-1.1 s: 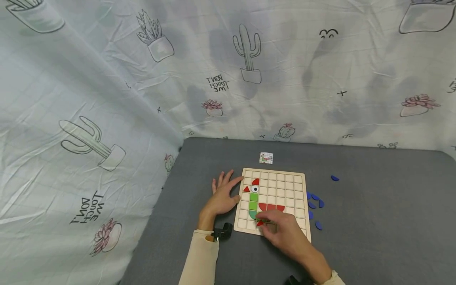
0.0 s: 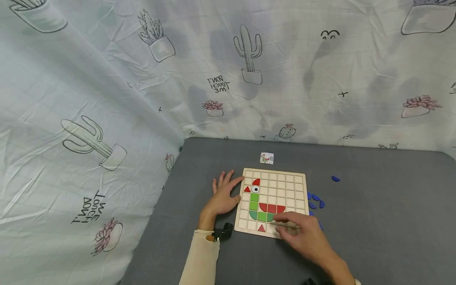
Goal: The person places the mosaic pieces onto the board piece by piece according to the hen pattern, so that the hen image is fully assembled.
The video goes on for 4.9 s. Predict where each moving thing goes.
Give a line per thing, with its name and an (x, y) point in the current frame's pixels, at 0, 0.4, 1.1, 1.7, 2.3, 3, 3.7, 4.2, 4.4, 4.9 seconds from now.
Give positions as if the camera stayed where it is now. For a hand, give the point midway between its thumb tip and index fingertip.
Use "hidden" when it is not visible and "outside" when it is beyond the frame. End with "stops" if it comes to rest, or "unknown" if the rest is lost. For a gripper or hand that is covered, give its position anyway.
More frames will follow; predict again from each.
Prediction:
blue half-round mosaic piece: (319, 225) (319, 225) (318, 226) (318, 225) (336, 227) (292, 203) (280, 203) stops
right hand: (274, 227) (329, 225) (316, 228) (317, 226) (336, 226) (291, 204) (277, 204) (286, 203) (302, 204) (354, 213)

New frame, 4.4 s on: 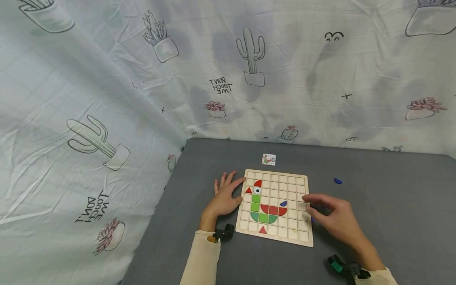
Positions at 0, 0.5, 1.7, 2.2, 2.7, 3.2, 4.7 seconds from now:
blue half-round mosaic piece: (324, 206) (324, 206) (324, 208) (330, 216) (335, 223) (331, 223) (293, 196)
right hand: (305, 205) (356, 215) (324, 210) (328, 216) (334, 224) (331, 223) (289, 198)

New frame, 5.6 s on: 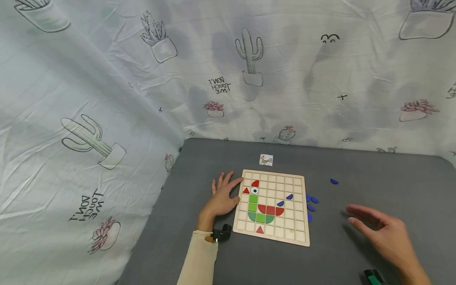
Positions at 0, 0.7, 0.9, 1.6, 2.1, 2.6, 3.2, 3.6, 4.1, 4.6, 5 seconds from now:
blue half-round mosaic piece: (314, 200) (314, 200) (313, 199) (292, 204) stops
right hand: (348, 214) (313, 199) (313, 199) (291, 206) (287, 208) (285, 207) (286, 209) (288, 208) (333, 210) (355, 216) (327, 213)

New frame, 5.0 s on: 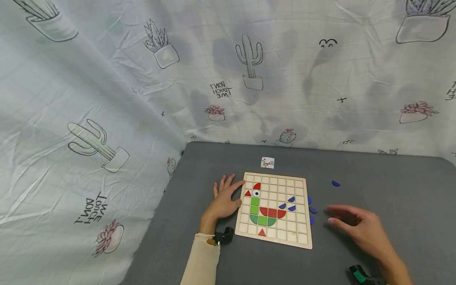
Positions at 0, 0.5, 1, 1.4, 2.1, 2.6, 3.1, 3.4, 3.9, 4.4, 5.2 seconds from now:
blue half-round mosaic piece: (313, 210) (312, 209) (313, 209) (306, 209) (292, 217) stops
right hand: (328, 215) (310, 211) (313, 210) (306, 211) (290, 220) (291, 222) (331, 219) (361, 218) (350, 203) (339, 183) (335, 181)

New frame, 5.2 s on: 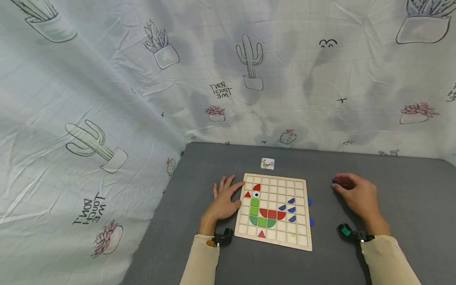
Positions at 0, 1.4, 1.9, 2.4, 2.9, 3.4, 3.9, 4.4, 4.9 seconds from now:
blue half-round mosaic piece: (334, 182) (302, 199) (299, 200) stops
blue half-round mosaic piece: (310, 203) hidden hidden hidden (318, 205) (321, 210) (341, 224) (350, 227) (345, 225)
right hand: (335, 182) (302, 200) (298, 201) (304, 200) (320, 205) (318, 207) (339, 220) (353, 228) (345, 227)

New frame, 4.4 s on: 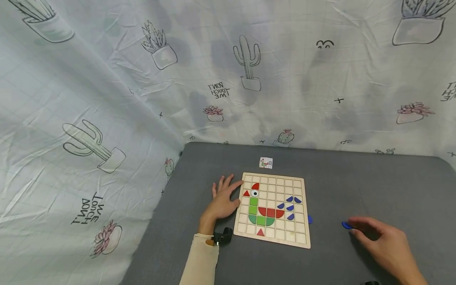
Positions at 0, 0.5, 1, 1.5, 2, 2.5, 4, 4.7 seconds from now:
blue half-round mosaic piece: (347, 226) (342, 224) (334, 219) (304, 208) (297, 208) stops
right hand: (350, 227) (342, 226) (334, 220) (304, 208) (296, 209) (296, 210) (320, 220) (311, 217)

